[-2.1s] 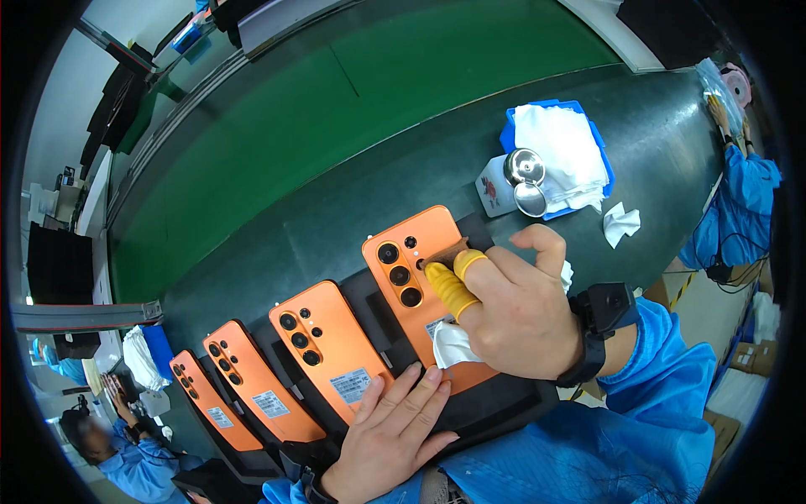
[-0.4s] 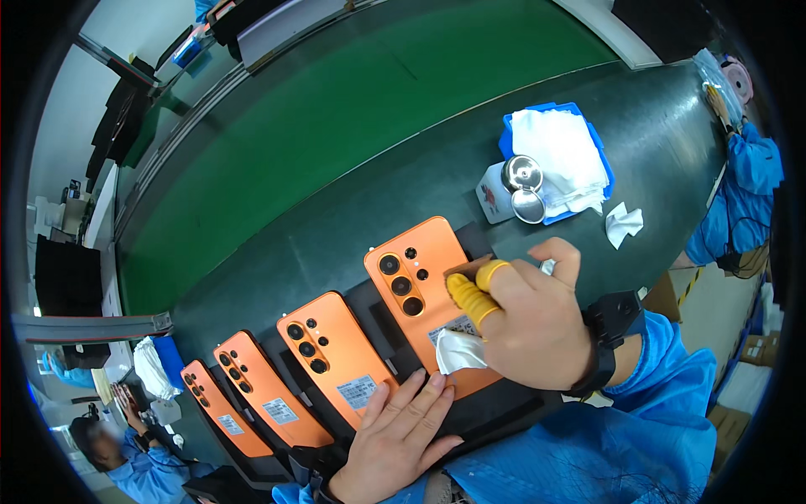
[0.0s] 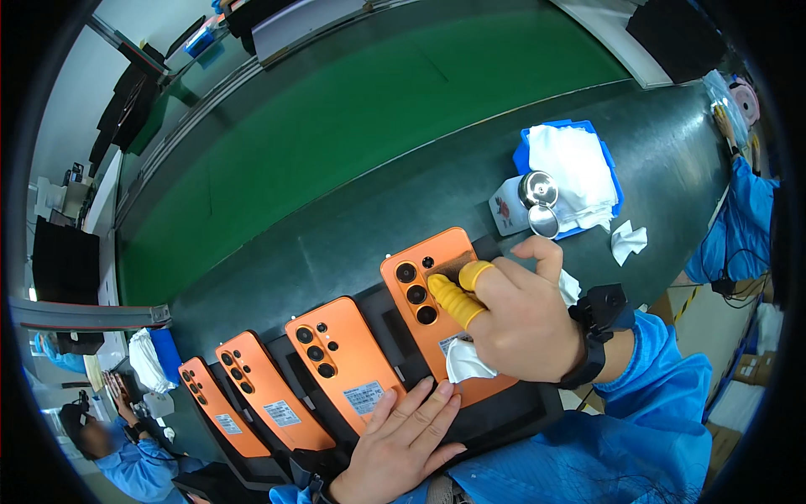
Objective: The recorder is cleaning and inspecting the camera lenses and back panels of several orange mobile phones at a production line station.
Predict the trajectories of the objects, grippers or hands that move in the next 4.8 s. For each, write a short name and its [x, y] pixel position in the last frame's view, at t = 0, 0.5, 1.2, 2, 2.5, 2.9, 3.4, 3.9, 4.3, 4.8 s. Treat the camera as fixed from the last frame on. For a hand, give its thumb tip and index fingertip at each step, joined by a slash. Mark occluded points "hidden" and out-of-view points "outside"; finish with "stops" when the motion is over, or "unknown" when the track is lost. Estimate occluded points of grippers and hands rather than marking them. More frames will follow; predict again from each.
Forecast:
white cleaning wipe: [467, 362] [467, 362] [510, 286] [507, 196] [355, 342] [347, 338] [347, 353] [349, 344] [338, 334] [355, 339]
small brown cloth: [448, 267] [526, 258] hidden hidden hidden hidden hidden hidden hidden hidden
right hand: [471, 322]/[481, 321] [553, 292]/[534, 268] [548, 296]/[527, 277] [542, 226]/[528, 205] [390, 363]/[389, 361] [390, 362]/[395, 364] [378, 376]/[358, 363] [377, 378]/[369, 368] [370, 351]/[379, 355] [385, 370]/[393, 369]

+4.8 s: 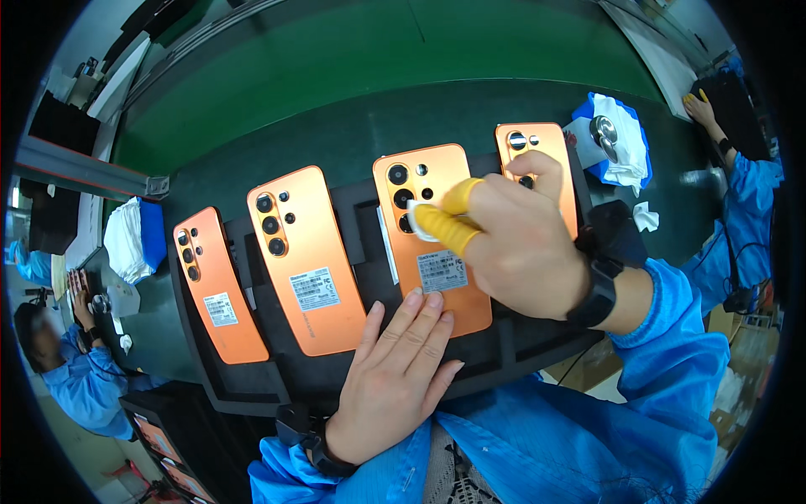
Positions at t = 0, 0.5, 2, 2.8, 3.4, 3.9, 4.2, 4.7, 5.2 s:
white cleaning wipe: [419, 219] [464, 280] [471, 284] stops
small brown cloth: hidden hidden [602, 135] [413, 227] [423, 226] [401, 227] [444, 222] [424, 230] [409, 231]
right hand: [460, 248]/[467, 249] [505, 297]/[491, 282] [625, 159]/[619, 152] [447, 243]/[439, 241] [454, 246]/[453, 246] [443, 249]/[447, 251] [470, 247]/[462, 240] [467, 253]/[471, 256] [451, 245]/[443, 246]

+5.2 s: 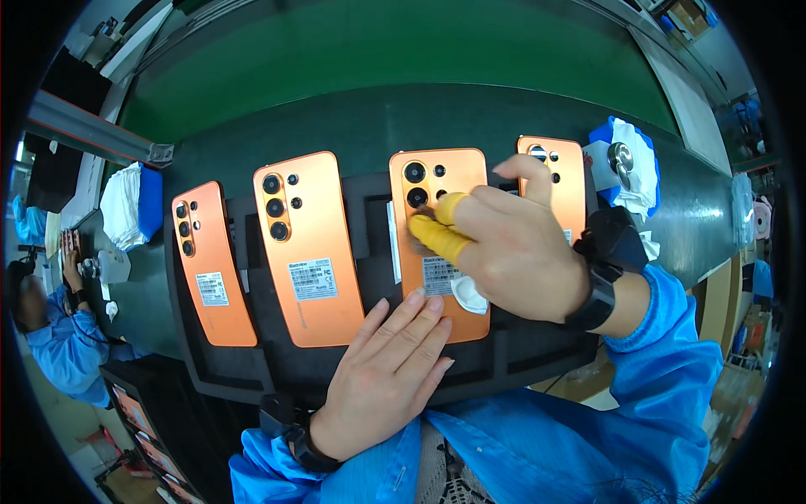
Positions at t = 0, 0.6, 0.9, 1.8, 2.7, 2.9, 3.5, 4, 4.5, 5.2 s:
white cleaning wipe: [469, 294] [469, 294] [469, 294] [469, 294] [469, 294] [469, 294] [445, 254] [427, 214] [408, 232] [602, 157]
small brown cloth: [419, 229] [455, 223] [457, 225] [446, 221] [513, 183] [613, 196] hidden hidden hidden [584, 228]
right hand: [460, 250]/[452, 249] [487, 253]/[483, 250] [494, 256]/[495, 259] [478, 260]/[487, 266] [551, 208]/[531, 187] [633, 223]/[624, 198] [483, 279]/[462, 253] [460, 260]/[434, 227] [454, 264]/[466, 265] [628, 189]/[618, 175]

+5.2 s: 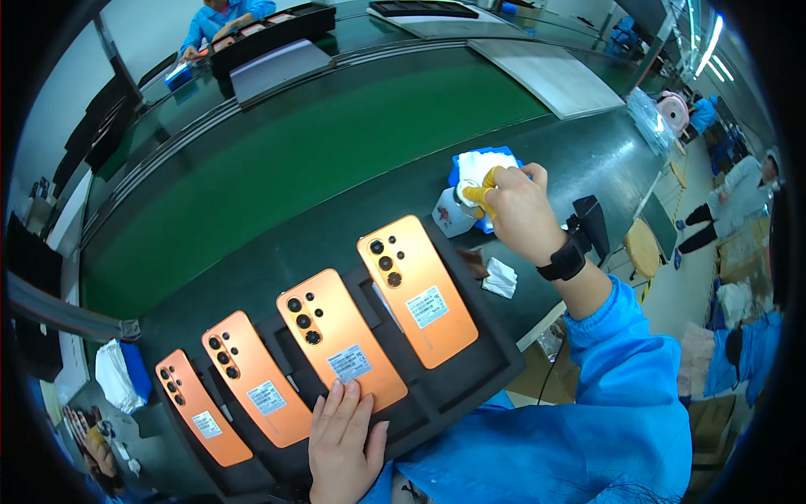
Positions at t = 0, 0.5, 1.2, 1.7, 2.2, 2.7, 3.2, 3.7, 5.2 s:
white cleaning wipe: [466, 193] [337, 327] [302, 298] [302, 306] [338, 315] [334, 276] [338, 246] [311, 262] [323, 340]
right hand: [496, 207]/[481, 202] [376, 324]/[360, 323] [332, 303]/[340, 306] [335, 313]/[341, 313] [367, 324]/[351, 313] [364, 294]/[360, 290] [354, 262]/[365, 261] [333, 275]/[329, 270] [359, 338]/[347, 337]

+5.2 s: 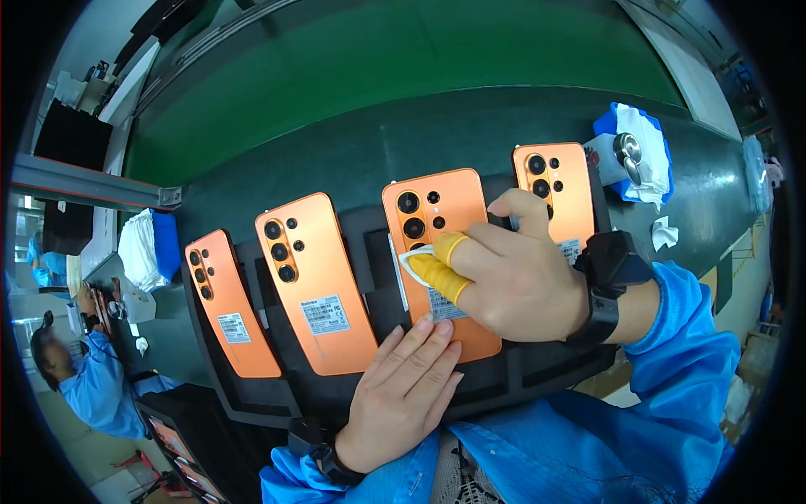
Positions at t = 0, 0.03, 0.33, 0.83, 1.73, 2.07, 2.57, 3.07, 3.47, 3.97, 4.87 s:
white cleaning wipe: [416, 263] [416, 263] [447, 244] [426, 267] [469, 309] stops
small brown cloth: hidden hidden hidden hidden [620, 236] [579, 218] [566, 218] [442, 249] [443, 242] [433, 251] [415, 253]
right hand: [461, 274]/[446, 267] [460, 276]/[442, 268] [487, 270]/[488, 266] [474, 261]/[431, 266] [626, 227]/[612, 199] [596, 240]/[592, 231] [593, 250]/[568, 230] [473, 264]/[458, 262] [473, 263]/[452, 259] [470, 253]/[439, 258] [457, 265]/[464, 270]

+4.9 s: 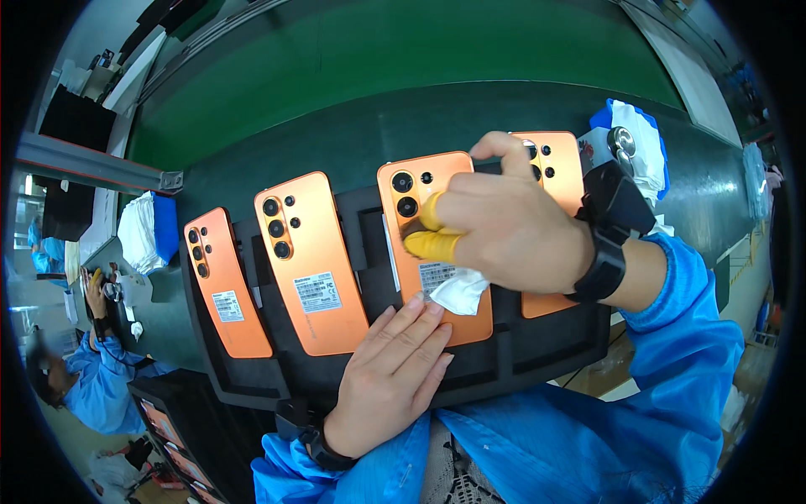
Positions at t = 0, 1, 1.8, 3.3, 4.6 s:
white cleaning wipe: [460, 292] [460, 292] [460, 292] [460, 292] [417, 239]
small brown cloth: [413, 234] [414, 237] [443, 210] hidden hidden
right hand: [454, 248]/[461, 253] [452, 255]/[439, 252] [475, 228]/[451, 227] [641, 220]/[630, 192] [462, 260]/[433, 238]

